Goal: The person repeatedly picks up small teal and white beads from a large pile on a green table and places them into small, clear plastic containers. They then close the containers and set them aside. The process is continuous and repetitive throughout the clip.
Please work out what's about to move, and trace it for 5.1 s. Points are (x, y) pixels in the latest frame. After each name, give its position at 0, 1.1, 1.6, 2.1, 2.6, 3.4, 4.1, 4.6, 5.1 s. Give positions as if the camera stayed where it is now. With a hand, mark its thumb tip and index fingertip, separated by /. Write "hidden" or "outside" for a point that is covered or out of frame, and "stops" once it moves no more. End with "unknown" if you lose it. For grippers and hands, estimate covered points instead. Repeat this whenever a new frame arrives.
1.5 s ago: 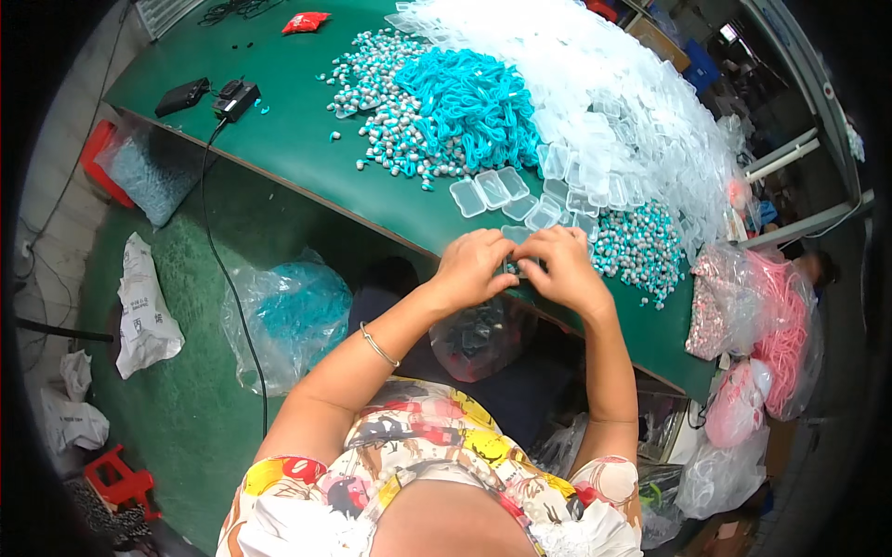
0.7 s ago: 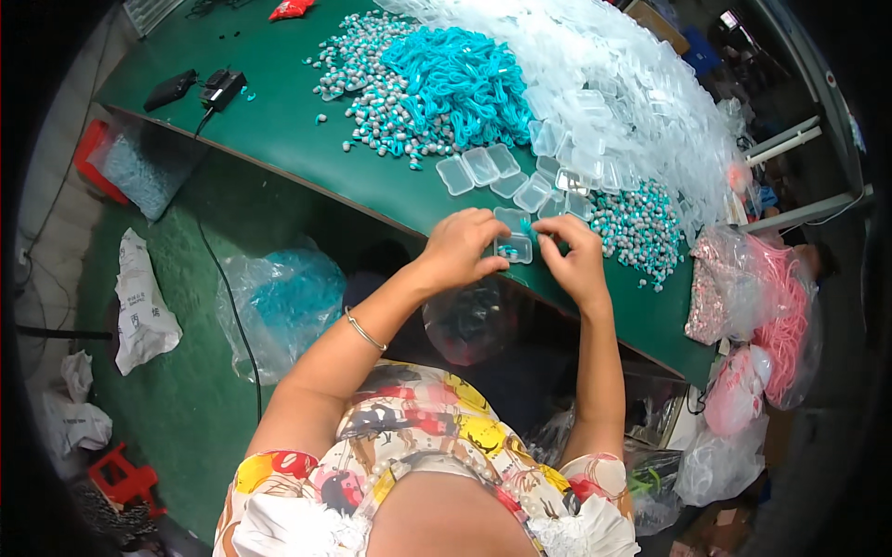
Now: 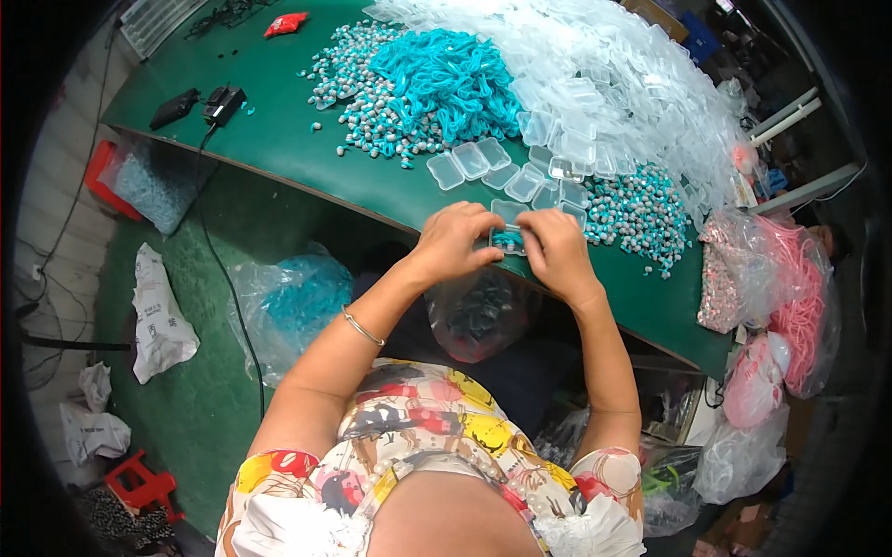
clear plastic container: (509, 230) (507, 238) (502, 250) hidden hidden hidden hidden hidden hidden
clear plastic container: (500, 174) (500, 174) (500, 174) (521, 205) (504, 234) (504, 234) (507, 234) (508, 239) (515, 235)
teal cord bundle: hidden hidden hidden hidden hidden hidden hidden (482, 124) (533, 172)
left hand: (496, 255)/(500, 227) (496, 248)/(498, 222) (495, 248)/(486, 244) (449, 213)/(447, 205) (401, 166)/(398, 160) (485, 237)/(487, 228) (497, 259)/(497, 241) (502, 260)/(508, 222) (506, 261)/(509, 230)
right hand: (522, 235)/(519, 221) (514, 254)/(518, 231) (510, 246)/(508, 232) (529, 232)/(527, 225) (570, 236)/(572, 229) (523, 257)/(525, 250) (517, 251)/(515, 240) (471, 131)/(481, 114) (541, 187)/(542, 170)

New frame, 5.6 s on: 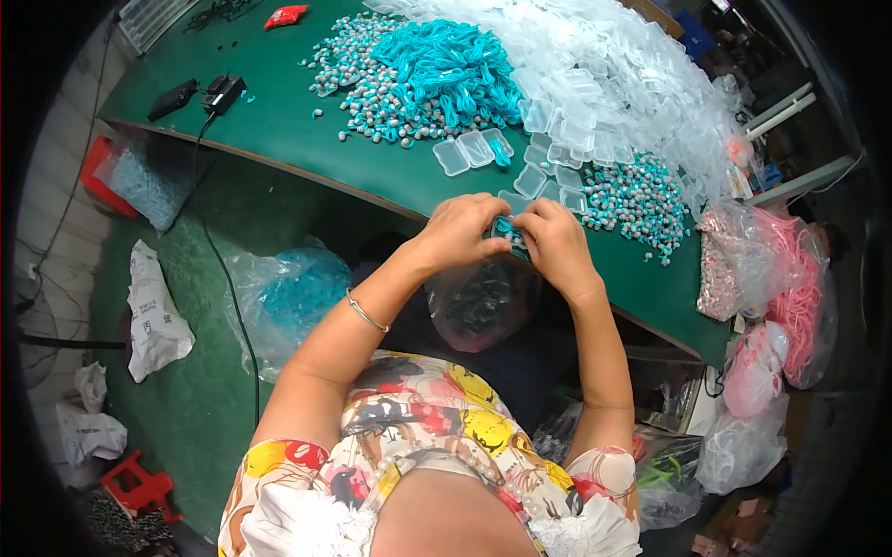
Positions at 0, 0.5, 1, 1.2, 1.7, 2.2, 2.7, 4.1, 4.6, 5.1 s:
clear plastic container: (511, 221) (514, 222) (511, 233) (513, 236) (519, 265) hidden hidden hidden hidden hidden
clear plastic container: (463, 153) (463, 153) (463, 153) (463, 153) (463, 153) (473, 164) (503, 220) stops
teal cord bundle: (507, 230) (514, 230) (509, 232) (513, 236) (522, 265) hidden hidden hidden hidden hidden
teal cord bundle: (499, 153) (499, 153) (499, 153) (499, 153) (499, 153) (499, 153) (499, 153) (499, 153) (502, 150) (505, 226)
left hand: (504, 246)/(505, 213) (505, 247)/(506, 214) (508, 248)/(513, 203) (505, 244)/(506, 218) (510, 271)/(504, 258) (434, 182)/(429, 170) (406, 150)/(407, 147) (490, 232)/(490, 223) (493, 244)/(496, 214) (493, 244)/(496, 212)
right hand: (523, 230)/(516, 222) (534, 211)/(531, 197) (526, 236)/(530, 217) (517, 249)/(522, 227) (503, 195)/(505, 191) (483, 170)/(491, 165) (538, 216)/(540, 211) (516, 241)/(520, 235) (509, 161)/(511, 147) (521, 235)/(521, 223)

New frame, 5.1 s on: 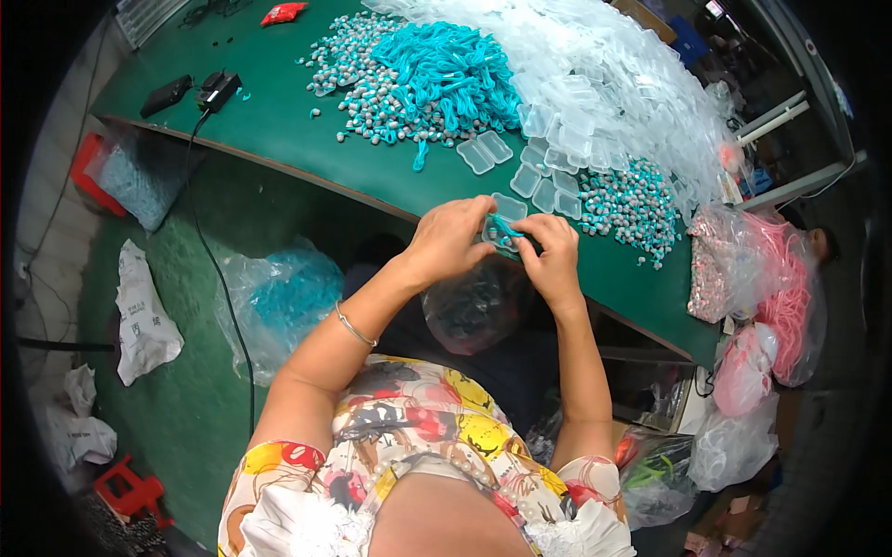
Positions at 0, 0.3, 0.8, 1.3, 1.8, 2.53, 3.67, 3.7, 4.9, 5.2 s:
clear plastic container: (503, 223) (502, 222) (505, 223) (512, 237) (489, 241) (505, 271) hidden hidden hidden hidden
clear plastic container: (485, 152) (485, 152) (485, 152) (485, 152) (485, 152) (485, 152) (484, 178) (483, 183) (500, 220) (500, 220)
teal cord bundle: (506, 230) (501, 234) (505, 234) (512, 239) (489, 240) (508, 274) hidden hidden hidden hidden
left hand: (491, 247)/(494, 216) (487, 248)/(488, 222) (494, 246)/(495, 219) (500, 245)/(502, 221) (488, 244)/(476, 238) (497, 287)/(497, 259) (471, 252)/(469, 242) (458, 222)/(455, 212) (443, 152)/(439, 147) (439, 156)/(439, 148)
right hand: (518, 239)/(518, 227) (516, 238)/(514, 227) (522, 212)/(523, 198) (510, 251)/(516, 226) (498, 237)/(494, 227) (515, 286)/(515, 257) (481, 211)/(488, 198) (482, 218)/(490, 205) (605, 228)/(607, 225) (578, 232)/(585, 222)

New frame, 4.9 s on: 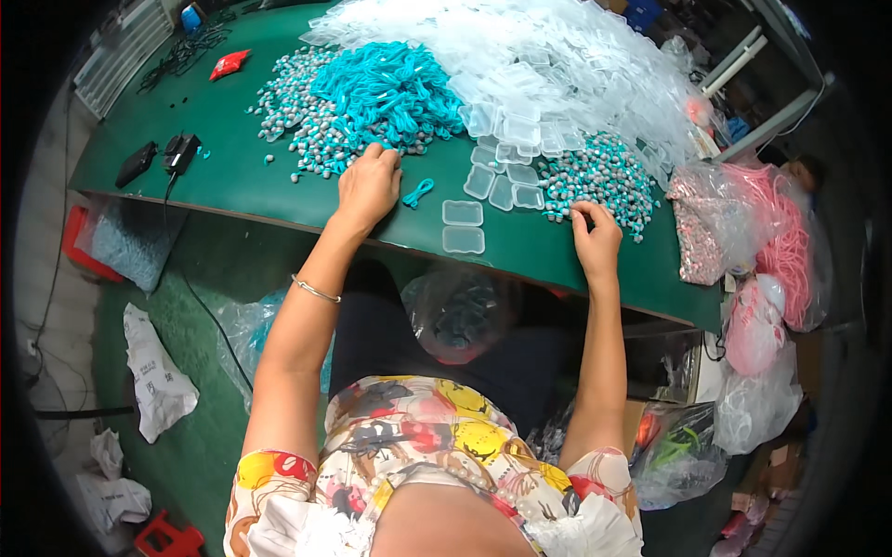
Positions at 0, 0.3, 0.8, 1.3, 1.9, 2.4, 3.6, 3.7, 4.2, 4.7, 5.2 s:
teal cord bundle: (418, 192) (418, 192) (418, 192) (418, 192) (458, 192) (460, 237) (466, 231) stops
left hand: (397, 171)/(392, 166) (394, 175)/(392, 168) (453, 225)/(446, 219) (466, 248)/(453, 231) (464, 255)/(454, 229) (462, 254)/(453, 225) (460, 248)/(451, 223) (461, 247)/(452, 222) (461, 246)/(452, 221) (461, 248)/(457, 202) (461, 250)/(454, 203)
right hand: (575, 212)/(576, 208) (549, 221)/(553, 210) (482, 249)/(485, 241) (483, 220)/(481, 212) (468, 202)/(464, 186) (477, 234)/(472, 224) (475, 210)/(476, 190) (475, 209)/(474, 189) (479, 210)/(484, 195) (482, 212)/(484, 197) (485, 213)/(494, 205)

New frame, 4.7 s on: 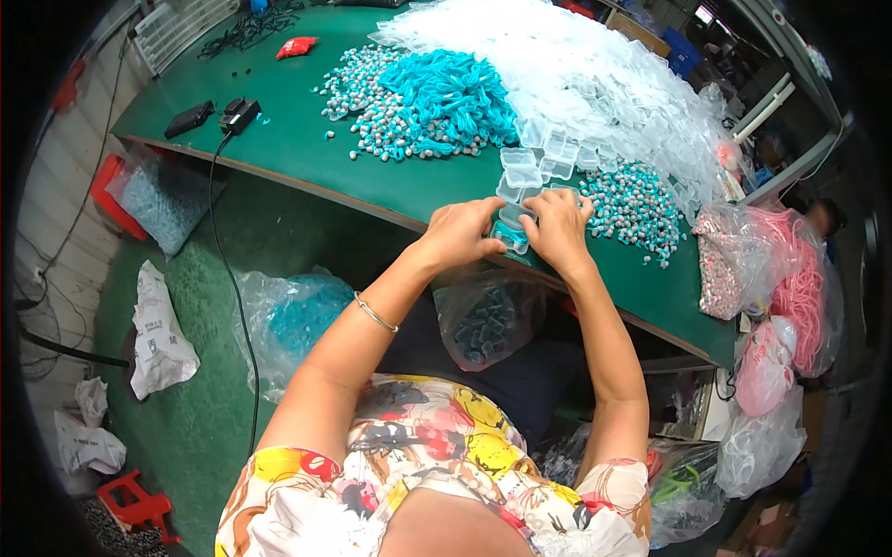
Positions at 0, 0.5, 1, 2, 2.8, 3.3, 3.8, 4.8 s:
clear plastic container: hidden hidden hidden (547, 237) (509, 234) stops
left hand: (501, 248)/(502, 204) (500, 250)/(499, 207) (505, 248)/(513, 213) (517, 321)/(515, 307) (434, 153)/(427, 147) (448, 187)/(445, 183) (453, 201)/(454, 191) (500, 248)/(497, 235)
right hand: (523, 220)/(527, 205) (525, 221)/(534, 214) (521, 240)/(524, 223) (542, 262)/(554, 232) (558, 248)/(561, 233) (596, 227)/(596, 218) (585, 205)/(582, 201) (522, 250)/(503, 230)

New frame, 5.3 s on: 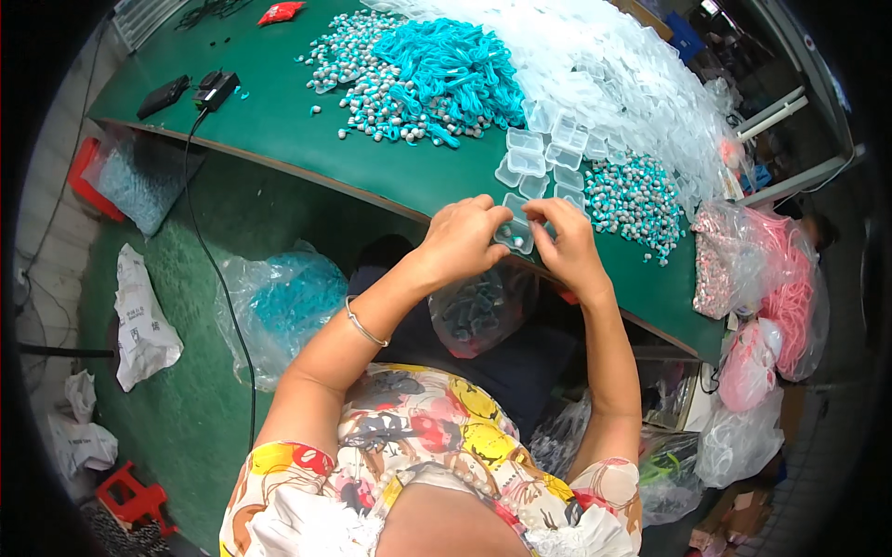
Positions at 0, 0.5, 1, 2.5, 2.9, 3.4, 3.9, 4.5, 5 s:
clear plastic container: (516, 224) (515, 226) (514, 228) (508, 236) (508, 234) (508, 240) (510, 254) (504, 305) hidden
clear plastic container: (570, 225) (570, 225) (570, 225) (570, 225) (570, 225) (570, 225) (570, 225) (563, 220) (523, 221)
teal cord bundle: (443, 136) (446, 136) (521, 223) (509, 235) (509, 234) (508, 240) (512, 258) (505, 307) hidden
left hand: (501, 250)/(505, 219) (498, 250)/(501, 221) (499, 255)/(501, 223) (497, 252)/(492, 224) (495, 272)/(494, 226) (490, 292)/(489, 235) (498, 262)/(498, 242) (503, 309)/(499, 297) (440, 143)/(436, 130)
right hand: (535, 226)/(527, 210) (450, 149)/(455, 137) (539, 236)/(539, 228) (523, 241)/(528, 225) (520, 245)/(526, 229) (517, 260)/(522, 241) (514, 267)/(520, 247) (556, 240)/(566, 225) (517, 248)/(526, 237)

